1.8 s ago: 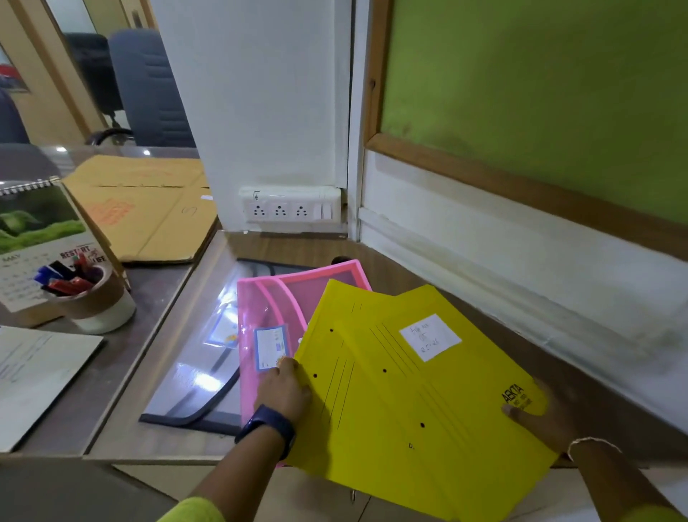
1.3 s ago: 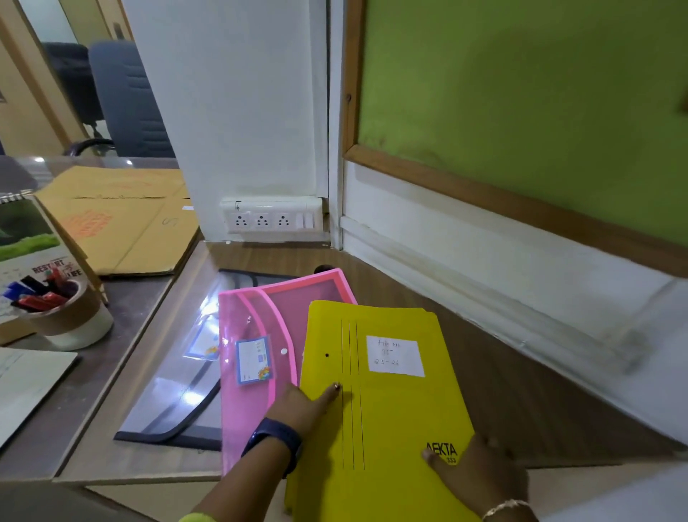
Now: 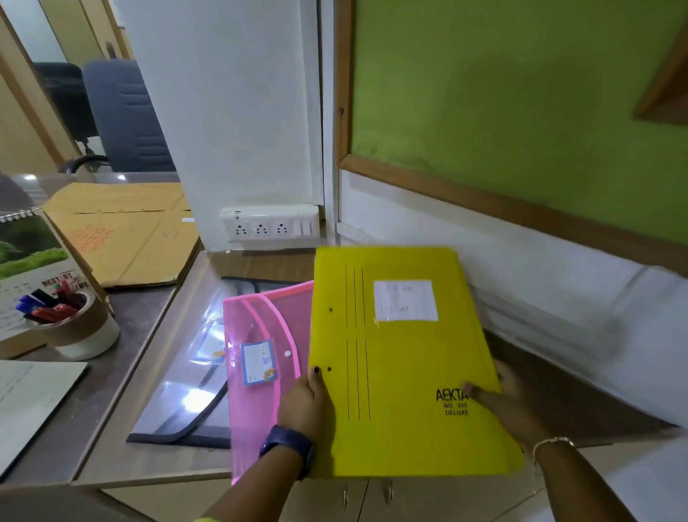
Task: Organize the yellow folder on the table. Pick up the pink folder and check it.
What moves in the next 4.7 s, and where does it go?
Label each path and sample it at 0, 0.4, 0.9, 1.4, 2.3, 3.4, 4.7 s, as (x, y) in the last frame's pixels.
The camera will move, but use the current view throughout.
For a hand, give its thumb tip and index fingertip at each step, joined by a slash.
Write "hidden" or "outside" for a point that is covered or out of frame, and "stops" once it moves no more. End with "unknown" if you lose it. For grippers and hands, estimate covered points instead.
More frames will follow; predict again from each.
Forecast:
yellow paper folders: (400, 361) (408, 391) (426, 396) (426, 394) (425, 379) stops
pink plastic folder: (274, 361) (274, 361) (298, 383) (274, 377) (247, 355) (219, 281) (237, 363)
clear folder with black trim: (199, 371) (199, 371) (199, 371) (199, 371) hidden (233, 186) hidden
left hand: (312, 365)/(324, 392) (326, 394)/(326, 414) (269, 434)/(237, 424) (194, 411)/(178, 395) (215, 381)/(164, 373) (137, 360)/(134, 351) (333, 515)/outside
right hand: (463, 387)/(466, 365) (478, 429)/(467, 416) (452, 468)/(455, 463) (451, 466)/(460, 468) (304, 393)/(311, 367) (290, 354)/(304, 338) outside

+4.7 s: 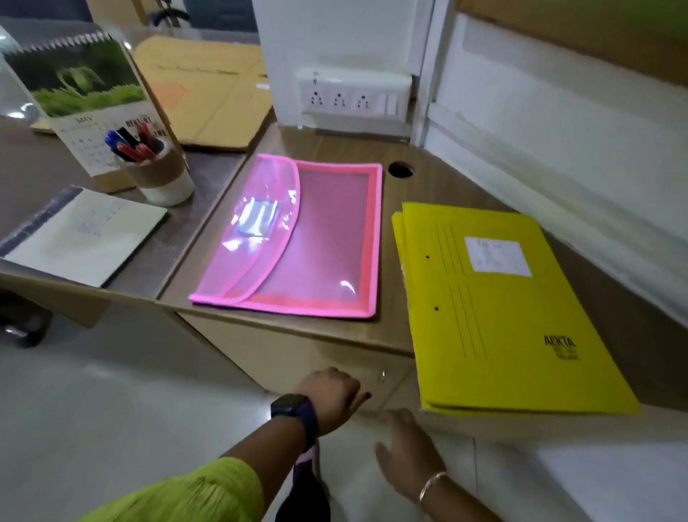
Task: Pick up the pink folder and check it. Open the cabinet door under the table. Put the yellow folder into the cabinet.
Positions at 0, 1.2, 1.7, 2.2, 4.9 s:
wooden cabinet door: (290, 361) (266, 429) (216, 459) (211, 436) (211, 436)
wooden cabinet door: (473, 428) (568, 494) (578, 514) (593, 487) (593, 487)
left hand: (371, 388)/(352, 397) outside/(315, 514) outside outside (335, 372)/(336, 378)
right hand: (375, 434)/(378, 405) outside outside outside/(454, 511) (361, 396)/(361, 404)

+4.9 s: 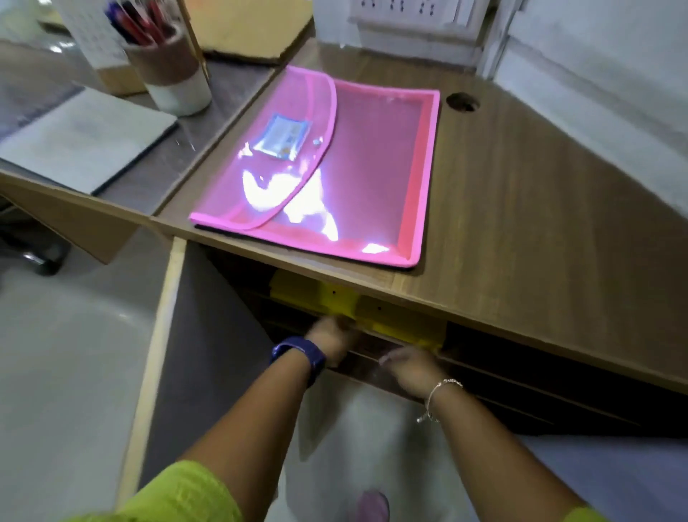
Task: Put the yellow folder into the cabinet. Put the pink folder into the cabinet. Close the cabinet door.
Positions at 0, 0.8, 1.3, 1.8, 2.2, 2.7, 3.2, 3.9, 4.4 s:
pink plastic folder: (328, 167) (338, 162) (399, 304) (411, 320) (417, 329) (424, 338) (431, 334) stops
wooden cabinet door: (204, 371) (204, 371) (204, 371) (204, 371) (204, 371) (204, 371) (204, 371) (217, 393) (252, 370)
wooden cabinet door: (613, 479) (613, 479) (613, 479) (613, 479) (613, 479) (613, 479) (613, 479) outside (599, 494)
left hand: (354, 334)/(354, 342) (250, 195)/(231, 200) (354, 378)/(369, 383) unknown
right hand: (382, 366)/(381, 375) (406, 229)/(419, 235) (433, 414)/(446, 387) unknown

